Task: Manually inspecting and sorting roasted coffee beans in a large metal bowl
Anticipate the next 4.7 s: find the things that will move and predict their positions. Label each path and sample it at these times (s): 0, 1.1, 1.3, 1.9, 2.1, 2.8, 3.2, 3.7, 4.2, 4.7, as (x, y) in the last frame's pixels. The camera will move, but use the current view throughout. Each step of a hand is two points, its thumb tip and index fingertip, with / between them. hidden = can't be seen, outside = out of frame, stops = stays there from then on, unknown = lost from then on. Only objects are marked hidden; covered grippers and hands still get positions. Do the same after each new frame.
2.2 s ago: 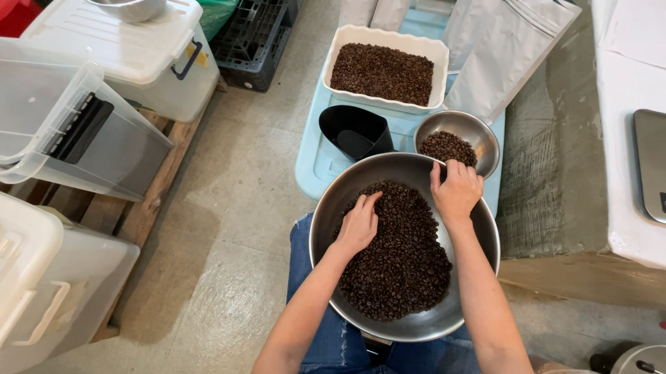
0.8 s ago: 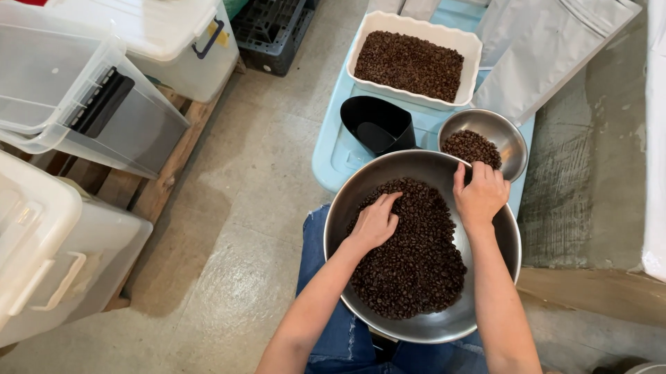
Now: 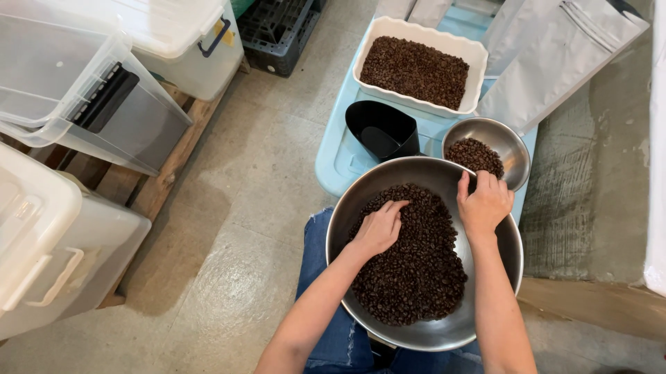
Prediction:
pile of roasted coffee beans: (411, 257) (415, 244) (409, 249) (408, 248) (407, 248) (405, 255) (403, 251) (401, 253) (411, 232) (405, 232)
left hand: (394, 217)/(406, 204) (384, 217)/(382, 201) (388, 226)/(371, 208) (399, 224)/(377, 225) (401, 229)/(379, 230) (410, 217)/(404, 201) (390, 217)/(374, 208) (402, 229)/(386, 218) (396, 234)/(373, 193) (395, 272)/(372, 230)
right hand: (464, 172)/(477, 178) (447, 221)/(473, 203) (444, 234)/(460, 234) (411, 228)/(421, 245) (408, 226)/(415, 242) (421, 207)/(432, 204) (432, 213)/(441, 221) (396, 219)/(419, 228) (440, 234)/(458, 223) (425, 247)/(419, 251)

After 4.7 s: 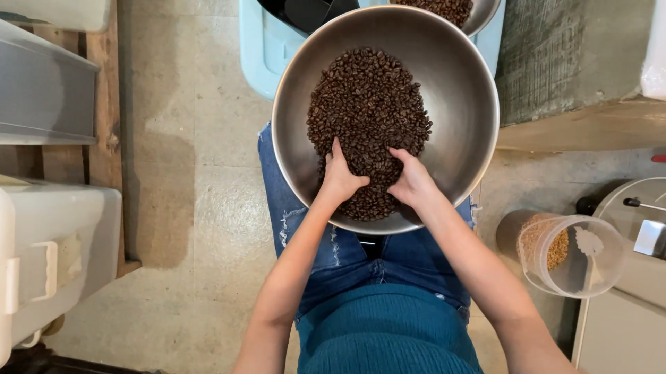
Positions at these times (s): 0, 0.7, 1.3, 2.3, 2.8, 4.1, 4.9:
left hand: (368, 177)/(334, 140) (347, 157)/(339, 134) (344, 154)/(339, 138) (344, 156)/(340, 140) (328, 151)/(338, 140) (338, 162)/(341, 168) (341, 164)/(341, 164)
right hand: (390, 142)/(389, 148) (372, 97)/(369, 90) (365, 92)/(368, 85) (386, 124)/(387, 123) (418, 88)/(404, 78) (324, 113)/(328, 113) (426, 17)/(431, 4)

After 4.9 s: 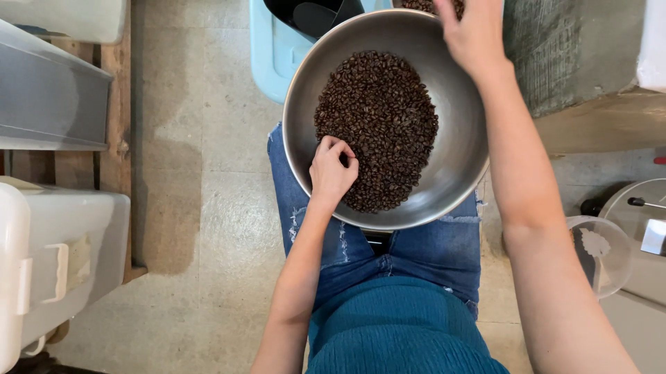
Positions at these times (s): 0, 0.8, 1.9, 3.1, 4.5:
large steel mixing bowl: (389, 119) (385, 130) (385, 134) (378, 130) (378, 136)
left hand: (350, 159)/(350, 160) (339, 156)/(328, 137) (346, 160)/(322, 141) (350, 162)/(312, 140) (347, 113)/(346, 122)
right hand: (431, 14)/(435, 1) (477, 86)/(482, 85) (424, 115)/(422, 112) (454, 71)/(454, 50) (376, 126)/(372, 111)

